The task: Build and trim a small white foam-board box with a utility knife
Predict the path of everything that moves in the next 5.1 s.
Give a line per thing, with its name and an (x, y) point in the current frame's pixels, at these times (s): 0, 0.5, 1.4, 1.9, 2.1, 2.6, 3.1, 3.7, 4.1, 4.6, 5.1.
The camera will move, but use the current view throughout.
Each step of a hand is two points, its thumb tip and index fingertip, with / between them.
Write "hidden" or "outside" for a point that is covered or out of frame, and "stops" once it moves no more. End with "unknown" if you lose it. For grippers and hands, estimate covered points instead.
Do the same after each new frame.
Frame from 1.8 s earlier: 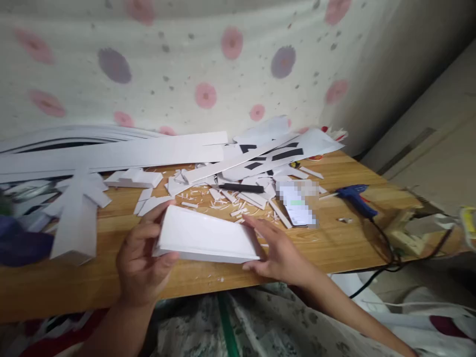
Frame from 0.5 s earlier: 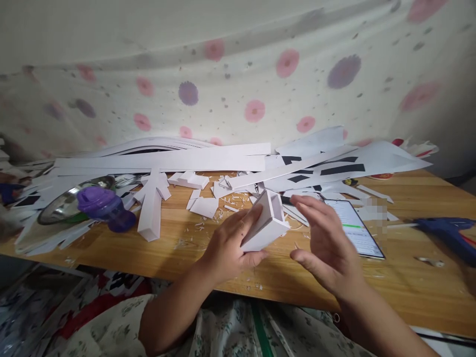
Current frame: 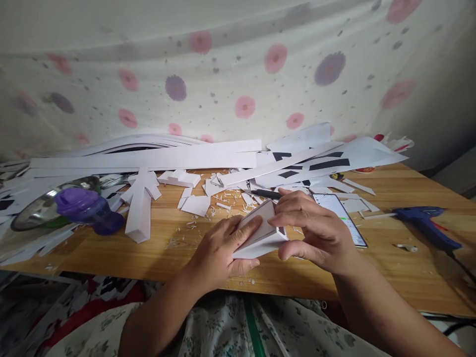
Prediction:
white foam-board box: (260, 232) (257, 236) (241, 246) (242, 259) (242, 263) (229, 254) (247, 254) (253, 250) (254, 251) (251, 267) (238, 228)
left hand: (259, 262)/(259, 216) (258, 274)/(257, 220) (240, 239)/(261, 230) (239, 227)/(266, 252) (241, 227)/(270, 250) (246, 264)/(253, 225) (252, 267)/(264, 228) (263, 263)/(276, 231) (268, 269)/(275, 222) (280, 265)/(278, 226) (218, 185)/(245, 194)
right hand: (279, 259)/(269, 228) (272, 262)/(271, 232) (254, 240)/(257, 221) (242, 236)/(243, 223) (245, 238)/(250, 230) (247, 247)/(253, 227) (266, 268)/(262, 257) (270, 251)/(269, 244) (269, 253)/(270, 250) (269, 280)/(271, 276) (255, 244)/(258, 231)

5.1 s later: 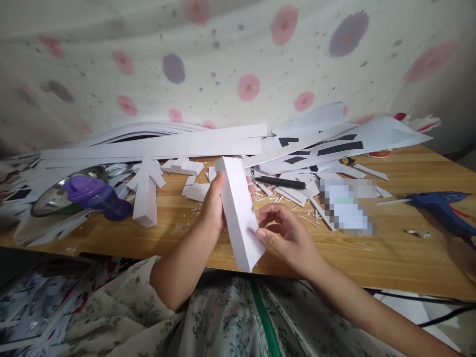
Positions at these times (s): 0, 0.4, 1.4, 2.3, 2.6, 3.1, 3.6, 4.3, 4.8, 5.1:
white foam-board box: (240, 213) (237, 200) (209, 181) (213, 181) (213, 183) (224, 184) (232, 187) (229, 189) (237, 190) (235, 190)
left hand: (220, 170)/(248, 179) (208, 167)/(234, 164) (157, 164)/(197, 147) (156, 173)/(200, 150) (164, 174)/(210, 153) (181, 169)/(221, 157) (187, 167)/(225, 157) (184, 170)/(222, 156) (197, 166)/(234, 159) (195, 165)/(235, 159)
right hand: (258, 229)/(261, 216) (241, 243)/(251, 198) (243, 242)/(248, 208) (244, 225)/(239, 217) (234, 240)/(229, 231) (235, 239)/(225, 249) (234, 237)/(228, 253) (245, 233)/(229, 249) (253, 233)/(248, 263) (246, 247)/(264, 265)

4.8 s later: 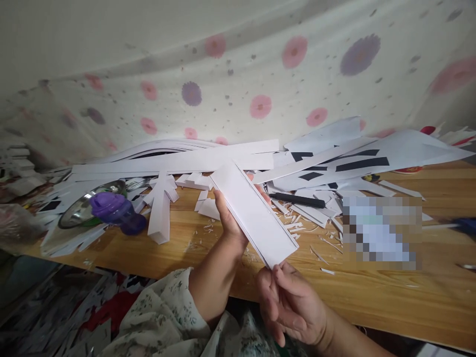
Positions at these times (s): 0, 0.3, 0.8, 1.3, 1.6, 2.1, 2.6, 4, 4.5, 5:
white foam-board box: (254, 213) (253, 213) (235, 203) (273, 221) (258, 217) (257, 207) (252, 232) (273, 226) (269, 249) (249, 204)
left hand: (214, 187)/(251, 180) (213, 187)/(252, 180) (200, 179)/(222, 173) (262, 203)/(260, 189) (265, 216)/(257, 198) (277, 233)/(253, 196) (272, 258)/(262, 205) (259, 233)/(257, 219) (274, 293)/(283, 227) (259, 223)/(248, 189)
right hand: (274, 262)/(270, 299) (266, 278)/(288, 302) (293, 241)/(290, 229) (278, 252)/(262, 218) (278, 241)/(270, 219) (282, 230)/(281, 212) (282, 236)/(279, 199) (293, 241)/(310, 205) (292, 241)/(287, 218) (276, 205)/(272, 199)

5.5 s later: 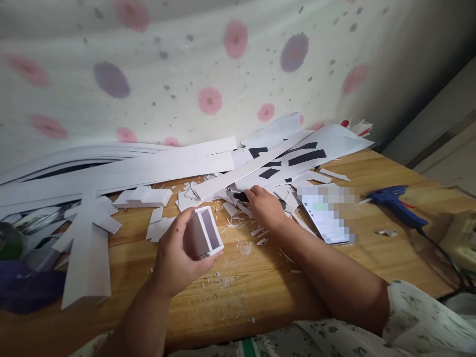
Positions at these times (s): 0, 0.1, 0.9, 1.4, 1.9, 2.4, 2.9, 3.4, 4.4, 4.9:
white foam-board box: (204, 233) (201, 234) (201, 245) (205, 254) (205, 255) (204, 259) (214, 245) (218, 217) (210, 224) (212, 256)
black utility knife: (249, 196) (247, 193) (238, 241) (239, 243) (239, 235) (247, 216) (253, 222) (266, 209) (247, 220) (255, 219)
left hand: (214, 247)/(191, 209) (213, 246)/(192, 209) (215, 268)/(200, 217) (216, 277)/(207, 224) (216, 284)/(208, 226) (213, 284)/(208, 226) (218, 256)/(220, 222) (234, 240)/(215, 194) (229, 225)/(214, 197) (218, 252)/(233, 216)
right hand: (252, 202)/(246, 196) (250, 200)/(245, 190) (231, 254)/(221, 230) (231, 257)/(221, 235) (232, 251)/(223, 228) (242, 227)/(232, 213) (228, 225)/(232, 223) (249, 208)/(248, 209) (229, 231)/(231, 218) (240, 234)/(231, 223)

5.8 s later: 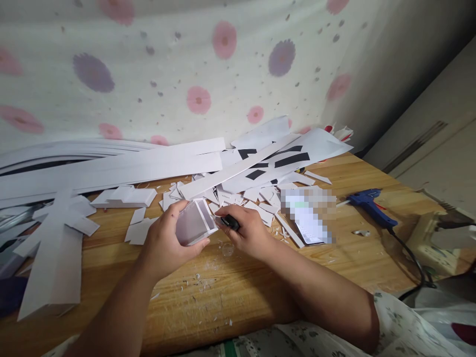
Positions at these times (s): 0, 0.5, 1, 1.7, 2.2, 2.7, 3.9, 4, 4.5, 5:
white foam-board box: (196, 222) (197, 223) (197, 225) (196, 227) (196, 227) (195, 228) (202, 235) (204, 236) (208, 242) (209, 246)
black utility knife: (230, 222) (230, 223) (230, 224) (230, 225) (230, 226) (230, 229) (232, 229) (232, 228) (234, 223) (242, 206)
left hand: (203, 235)/(189, 202) (204, 236)/(191, 202) (205, 237)/(192, 204) (205, 238)/(193, 205) (204, 239)/(192, 205) (204, 240)/(193, 205) (210, 257)/(198, 211) (211, 259)/(199, 213) (215, 267)/(205, 218) (219, 277)/(211, 224)
right hand: (221, 224)/(214, 218) (223, 225)/(216, 220) (226, 226)/(216, 221) (227, 226)/(216, 221) (224, 226)/(216, 223) (226, 228)/(219, 228) (231, 228)/(225, 229) (231, 227)/(224, 229) (229, 220)/(226, 223) (228, 206)/(232, 212)

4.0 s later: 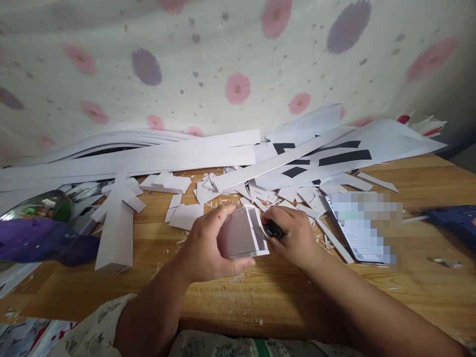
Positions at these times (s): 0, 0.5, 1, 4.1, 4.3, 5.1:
white foam-board box: (242, 232) (248, 239) (249, 244) (235, 223) (226, 224) (233, 227)
black utility knife: (272, 229) (274, 223) (283, 206) (273, 229) (276, 228) (269, 239)
left hand: (249, 257)/(239, 208) (254, 266)/(245, 214) (259, 278)/(252, 222) (262, 259)/(260, 216) (251, 241)/(252, 194) (242, 250)/(233, 203)
right hand: (270, 228)/(263, 228) (269, 220)/(265, 222) (267, 204)/(270, 212) (257, 221)/(261, 224) (257, 219)/(259, 223) (270, 238)/(259, 235)

